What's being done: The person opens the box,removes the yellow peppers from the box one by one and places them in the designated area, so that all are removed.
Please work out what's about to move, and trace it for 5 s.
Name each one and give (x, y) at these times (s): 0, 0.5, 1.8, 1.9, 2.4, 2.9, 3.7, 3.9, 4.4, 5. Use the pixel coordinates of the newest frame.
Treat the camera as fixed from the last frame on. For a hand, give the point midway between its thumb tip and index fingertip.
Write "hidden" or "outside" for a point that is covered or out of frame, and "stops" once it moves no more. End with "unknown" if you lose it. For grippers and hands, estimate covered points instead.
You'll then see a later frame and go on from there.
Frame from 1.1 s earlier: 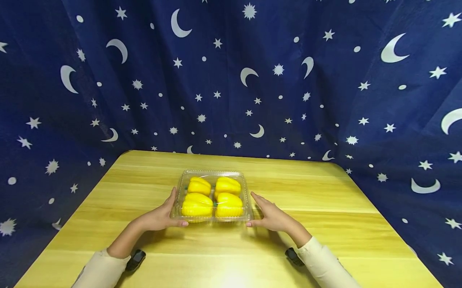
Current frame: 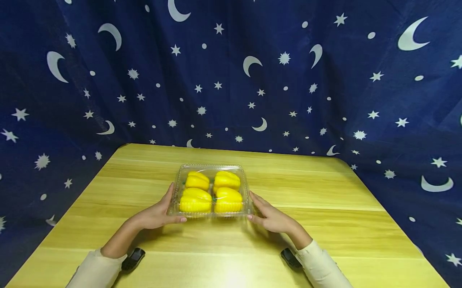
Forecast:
right hand: (254, 204) (253, 204) (251, 206) (251, 207) (250, 208) (251, 204) (250, 211) stops

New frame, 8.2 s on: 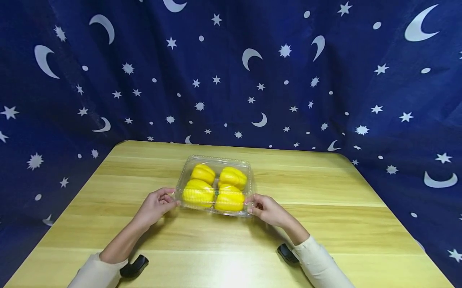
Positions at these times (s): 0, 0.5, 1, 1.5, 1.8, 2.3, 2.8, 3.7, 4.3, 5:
yellow bell pepper: (233, 177) (233, 177) (233, 177) (233, 177) (233, 177) (233, 177) (233, 177) (233, 177) (223, 178) (227, 175)
right hand: (251, 209) (251, 209) (249, 211) (249, 207) (253, 193) (246, 168) (232, 165) (230, 177) (230, 179) (233, 174)

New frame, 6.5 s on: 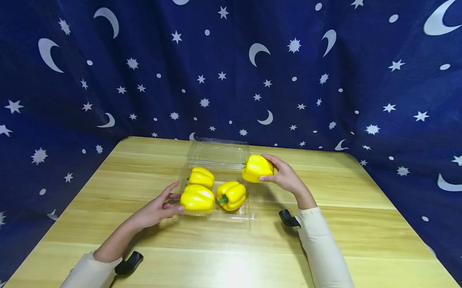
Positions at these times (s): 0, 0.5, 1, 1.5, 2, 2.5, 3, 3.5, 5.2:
yellow bell pepper: (258, 169) (266, 168) (272, 171) (270, 177) (269, 178) (269, 178) (270, 177) hidden (271, 178)
right hand: (266, 167) (275, 167) (280, 170) (278, 175) stops

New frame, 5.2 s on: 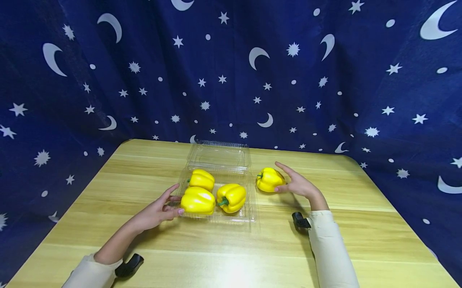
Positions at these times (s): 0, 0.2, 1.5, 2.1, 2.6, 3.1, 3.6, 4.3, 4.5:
yellow bell pepper: (232, 198) (232, 198) (232, 198) (230, 199) (231, 196) (238, 182) (252, 176) (285, 175) (290, 173)
right hand: (281, 177) (277, 176) (233, 193) (233, 199) (232, 197) (240, 183) (254, 177) (288, 175) (293, 173)

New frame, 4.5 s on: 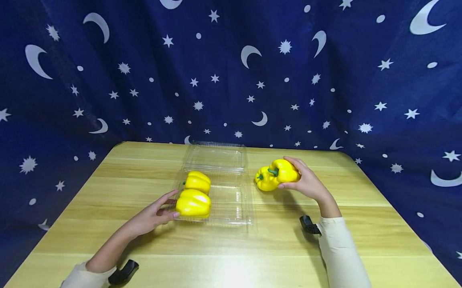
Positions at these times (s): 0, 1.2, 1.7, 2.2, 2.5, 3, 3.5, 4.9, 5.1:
yellow bell pepper: (284, 172) (299, 175) (296, 179) stops
right hand: (288, 172) (305, 174) (301, 178) (300, 181) (300, 181) (301, 179) (302, 176) (259, 177) (244, 182)

